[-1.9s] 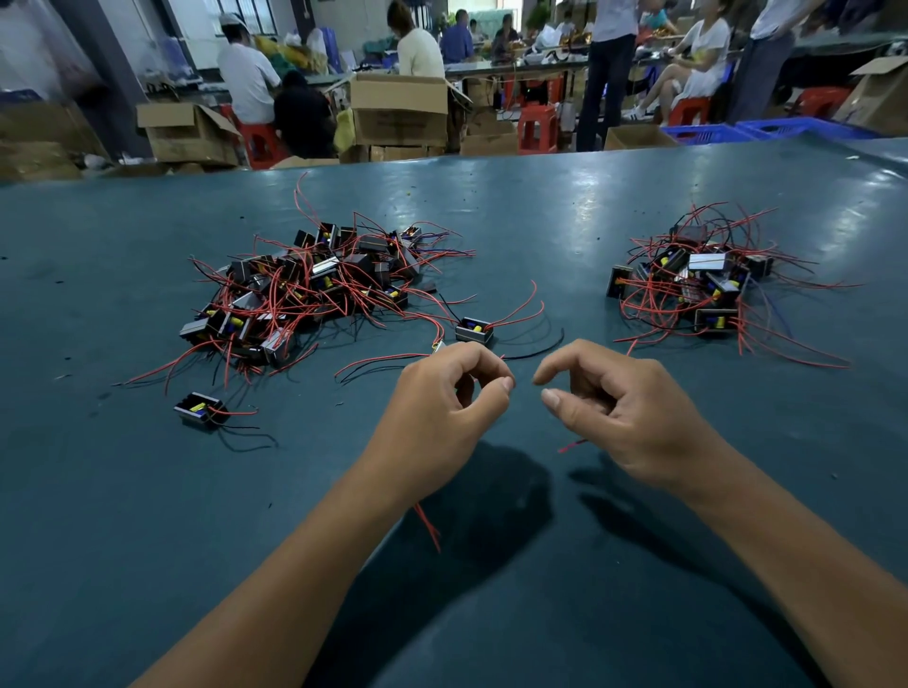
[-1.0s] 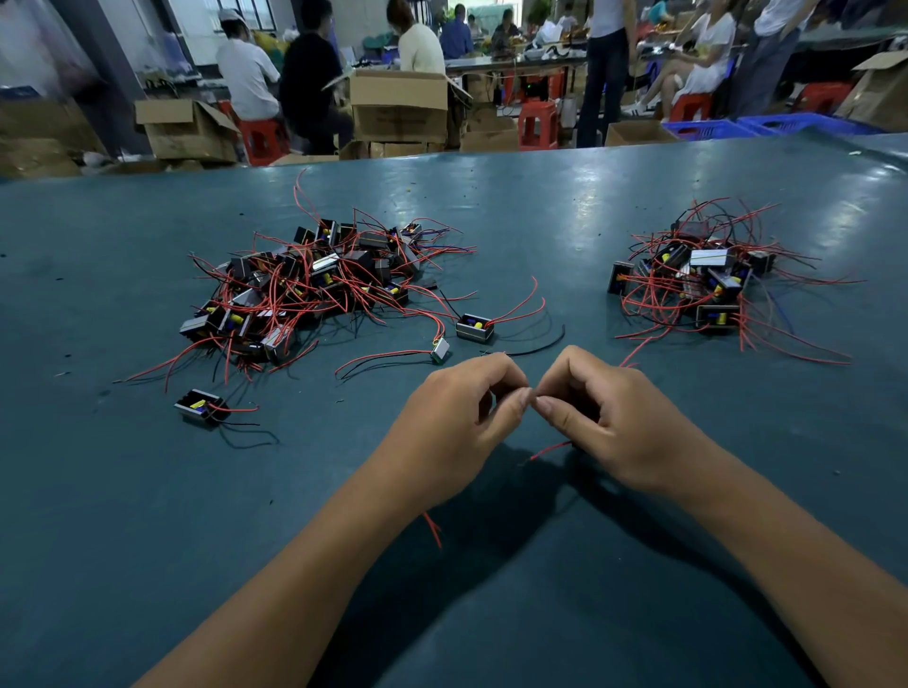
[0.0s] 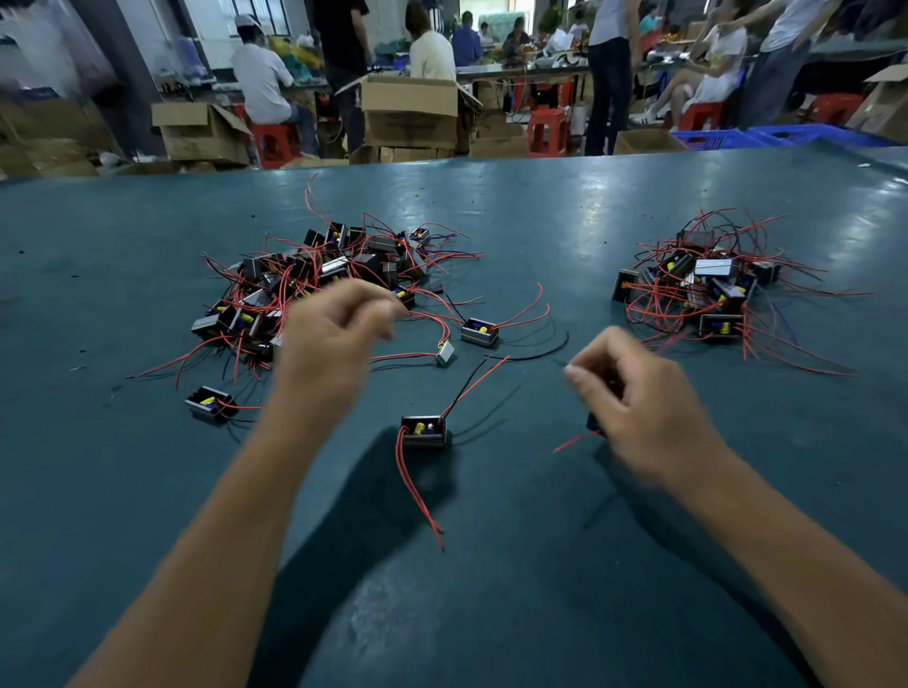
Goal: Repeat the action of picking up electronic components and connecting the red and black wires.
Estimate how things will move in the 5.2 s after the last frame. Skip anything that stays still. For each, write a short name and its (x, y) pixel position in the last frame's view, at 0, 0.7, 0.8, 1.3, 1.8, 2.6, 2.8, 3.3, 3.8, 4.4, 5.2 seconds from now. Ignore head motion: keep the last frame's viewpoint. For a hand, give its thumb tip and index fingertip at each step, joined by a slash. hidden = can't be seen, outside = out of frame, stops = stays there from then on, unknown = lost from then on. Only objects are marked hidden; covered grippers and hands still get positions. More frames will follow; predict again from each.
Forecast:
black box component with red and black wires: (423, 431) (423, 431) (423, 431) (428, 435) (458, 444) (470, 445) (473, 446) (481, 447) (479, 446) (472, 442) (482, 445)
black box component with red and black wires: (597, 423) (582, 426) (582, 426) (576, 425) (569, 427) (558, 430) hidden hidden hidden hidden hidden
left hand: (399, 311)/(411, 318) (453, 373)/(456, 374) (457, 379)/(457, 379) (460, 406)/(462, 399) (499, 387)/(501, 406) (513, 390)/(515, 405) (517, 392)/(521, 406) (510, 380)/(513, 378) (505, 383)/(500, 391) (504, 380)/(504, 389) (513, 384)/(502, 400)
right hand: (562, 368)/(577, 377) (586, 354)/(577, 348) (588, 351)/(575, 347) (540, 396)/(540, 385) (535, 387)/(533, 390) (525, 381)/(526, 382) (522, 380)/(522, 385) (519, 382)/(522, 389) (518, 401)/(508, 397) (519, 399)/(516, 401) (524, 394)/(521, 396)

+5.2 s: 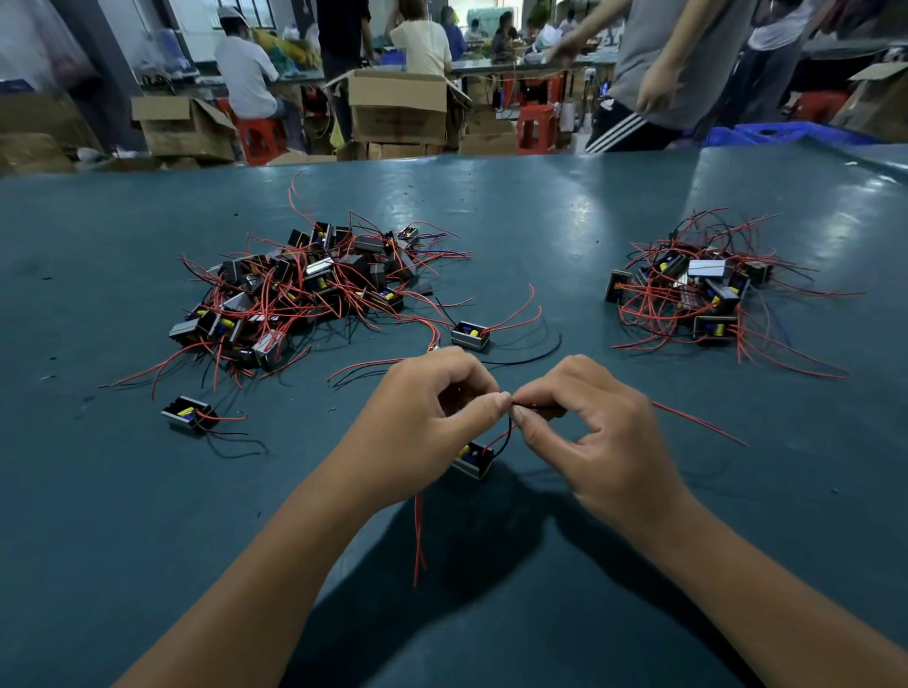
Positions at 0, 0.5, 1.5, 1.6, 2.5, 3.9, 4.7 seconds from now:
black box component with red and black wires: (474, 460) (471, 454) (478, 457) (478, 455) (489, 459) (471, 469) (454, 473)
black box component with red and black wires: hidden hidden hidden hidden (552, 448) hidden (579, 469)
left hand: (506, 394)/(495, 411) (505, 400)/(508, 386) (509, 390)/(497, 412) (504, 392)/(496, 419) (510, 414)/(505, 418) (498, 417)/(495, 428) (485, 382)/(490, 391)
right hand: (517, 405)/(514, 406) (521, 404)/(518, 408) (523, 401)/(522, 409) (520, 402)/(519, 410) (519, 399)/(519, 404) (537, 446)/(543, 440) (532, 402)/(531, 413)

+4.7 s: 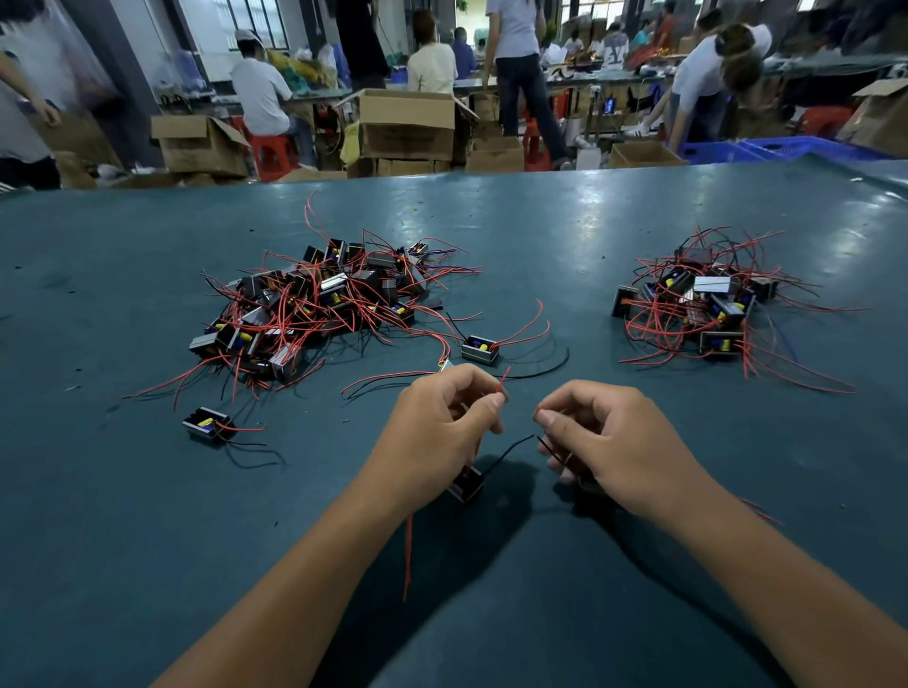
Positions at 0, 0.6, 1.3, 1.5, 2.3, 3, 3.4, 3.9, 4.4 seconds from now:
black box component with red and black wires: (587, 481) (573, 469) (573, 456) hidden hidden hidden hidden hidden hidden
left hand: (496, 395)/(500, 404) (523, 404)/(525, 423) (529, 400)/(528, 399) (530, 394)/(518, 395) (517, 418)/(520, 412) (516, 419)/(514, 438) (525, 417)/(525, 405) (523, 405)/(514, 428) (539, 437)/(531, 447)
right hand: (541, 415)/(540, 426) (536, 397)/(527, 400) (535, 395)/(536, 401) (533, 409)/(527, 414) (526, 427)/(526, 429) (530, 426)/(527, 429) (532, 424)/(529, 430) (531, 424)/(528, 427) (534, 412)/(537, 423)

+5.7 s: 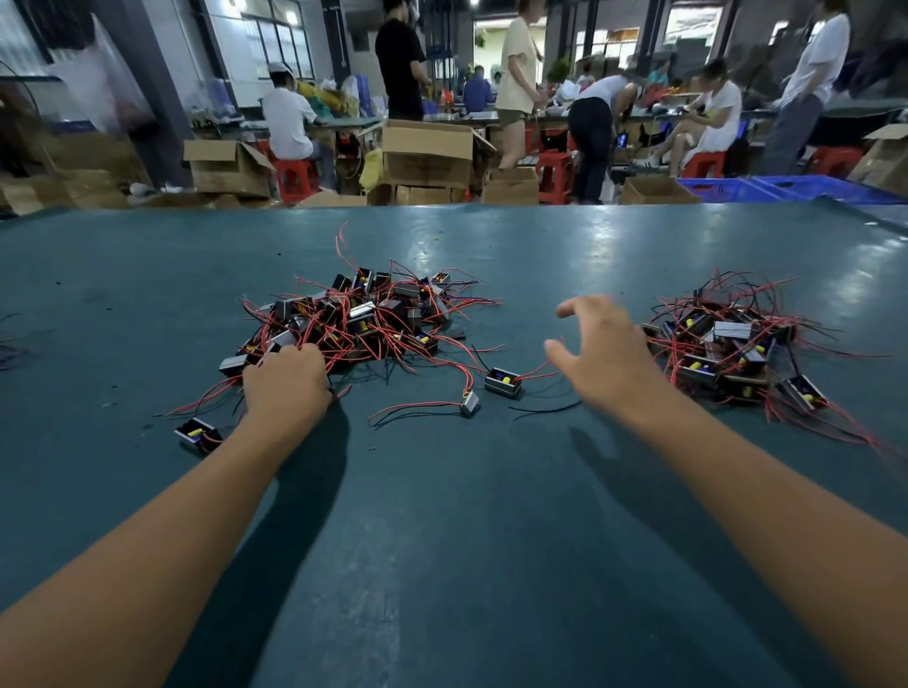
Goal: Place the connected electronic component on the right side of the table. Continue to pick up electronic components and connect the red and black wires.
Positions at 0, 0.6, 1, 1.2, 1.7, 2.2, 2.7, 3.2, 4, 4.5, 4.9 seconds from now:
black box component with red and black wires: (504, 382) (504, 382) (504, 382) (504, 382) (513, 388) (524, 397) stops
small circuit board with red wires: (470, 403) (470, 403) (470, 403) (470, 403) (479, 383) (485, 343) (533, 327) (542, 362) stops
empty black casing with yellow patch: hidden (362, 384) (395, 401) (422, 431) (443, 442) (448, 431) (502, 481) (502, 481) (502, 481) (502, 481) (514, 415)
black box component with red and black wires: hidden hidden hidden hidden hidden hidden hidden hidden (433, 465) (413, 466) (397, 446)
black box component with red and black wires: (424, 342) (424, 342) (424, 342) (424, 342) (424, 342) (424, 342) (424, 342) (424, 342) (432, 348) (487, 284) (494, 446)
left hand: (321, 383)/(305, 372) (368, 385)/(355, 398) (406, 387)/(413, 403) (428, 428)/(435, 446) (430, 455)/(471, 443) (444, 454)/(463, 415) (437, 365)/(433, 359) (390, 304)/(400, 295) (415, 481)/(428, 454) (436, 473)/(415, 463) (404, 448)/(385, 441)
right hand: (549, 340)/(560, 311) (483, 425)/(484, 393) (503, 426)/(496, 406) (499, 425)/(491, 407) (459, 386)/(464, 381) (481, 322)/(490, 339) (517, 322)/(527, 326) (534, 350)/(559, 313) (431, 355)/(442, 335) (486, 293)/(502, 287) (495, 456)/(509, 448)

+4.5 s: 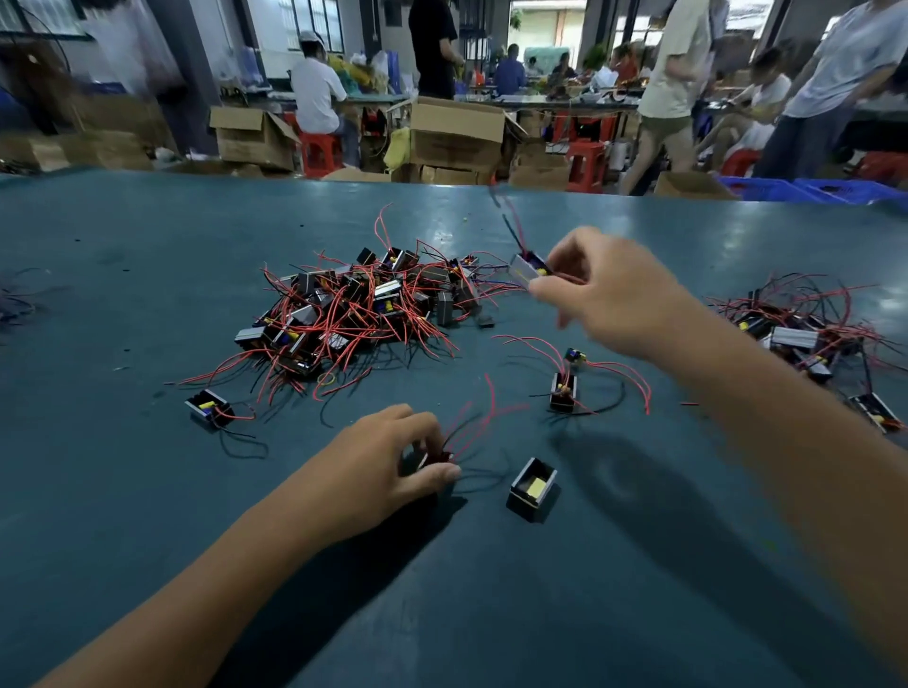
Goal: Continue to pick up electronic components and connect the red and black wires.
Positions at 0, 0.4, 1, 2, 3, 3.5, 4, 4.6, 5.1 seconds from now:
empty black casing with yellow patch: (532, 485) (548, 415) stops
black box component with red and black wires: (436, 462) (419, 440) (543, 527) (542, 541) (524, 518) (522, 511) (518, 515) hidden hidden
black box component with red and black wires: (531, 270) (526, 449) (597, 493) (597, 493) (597, 493) (597, 500) (592, 496) (592, 496) (605, 496)
left hand: (461, 472)/(437, 459) (427, 442)/(406, 433) (540, 538)/(516, 532) (540, 519)/(541, 506) (566, 517)/(558, 531) (561, 521)/(550, 534) (565, 529)/(551, 536) (529, 476)/(502, 474) (519, 446)/(505, 456)
right hand: (530, 280)/(547, 275) (527, 460)/(542, 452) (548, 526)/(565, 516) (554, 536)/(556, 539) (599, 513)/(600, 524) (607, 502)/(623, 510) (591, 520)/(605, 528) (623, 436)/(622, 432) (552, 470)/(552, 462)

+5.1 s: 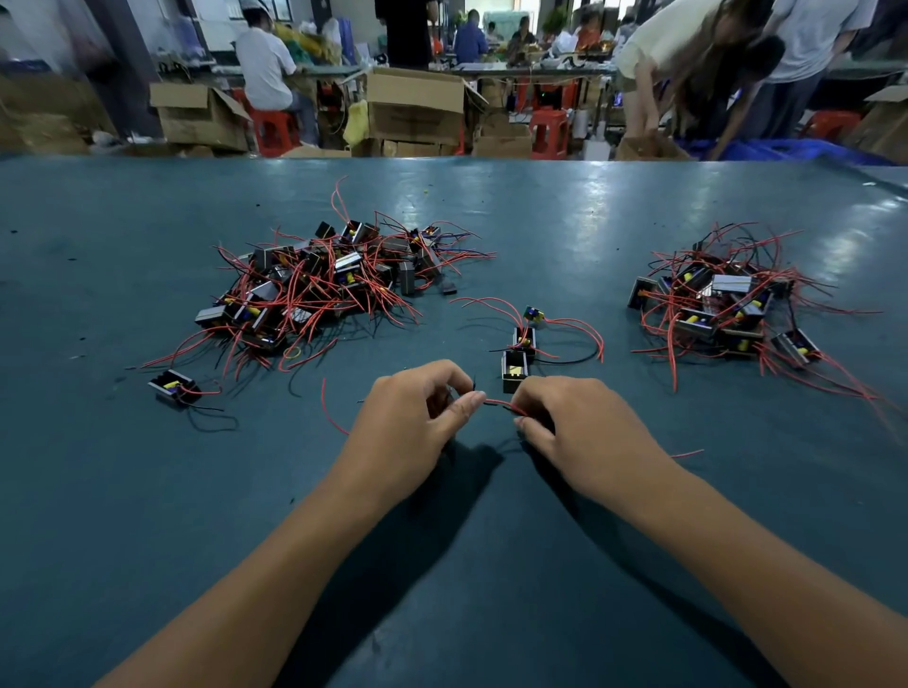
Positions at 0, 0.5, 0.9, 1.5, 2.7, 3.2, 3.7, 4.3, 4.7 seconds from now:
black box component with red and black wires: hidden (453, 413) (457, 416) (459, 444) (455, 460) (459, 454) (460, 463) (476, 439) (489, 465)
black box component with red and black wires: (560, 429) (572, 430) (564, 437) (585, 442) (581, 454) (590, 450) (589, 453) hidden hidden
left hand: (481, 393)/(468, 404) (492, 403)/(481, 420) (507, 425)/(487, 419) (472, 424)/(480, 421) (449, 419)/(469, 408) (470, 457)/(471, 436) (462, 458)/(481, 457) (510, 446)/(513, 438) (513, 431)/(510, 436)
right hand: (515, 414)/(514, 407) (533, 429)/(547, 396) (515, 431)/(512, 411) (603, 369)/(577, 368) (544, 408)/(551, 416) (552, 404)/(557, 411) (551, 408)/(559, 415) (534, 419)/(533, 419) (526, 421)/(529, 420)

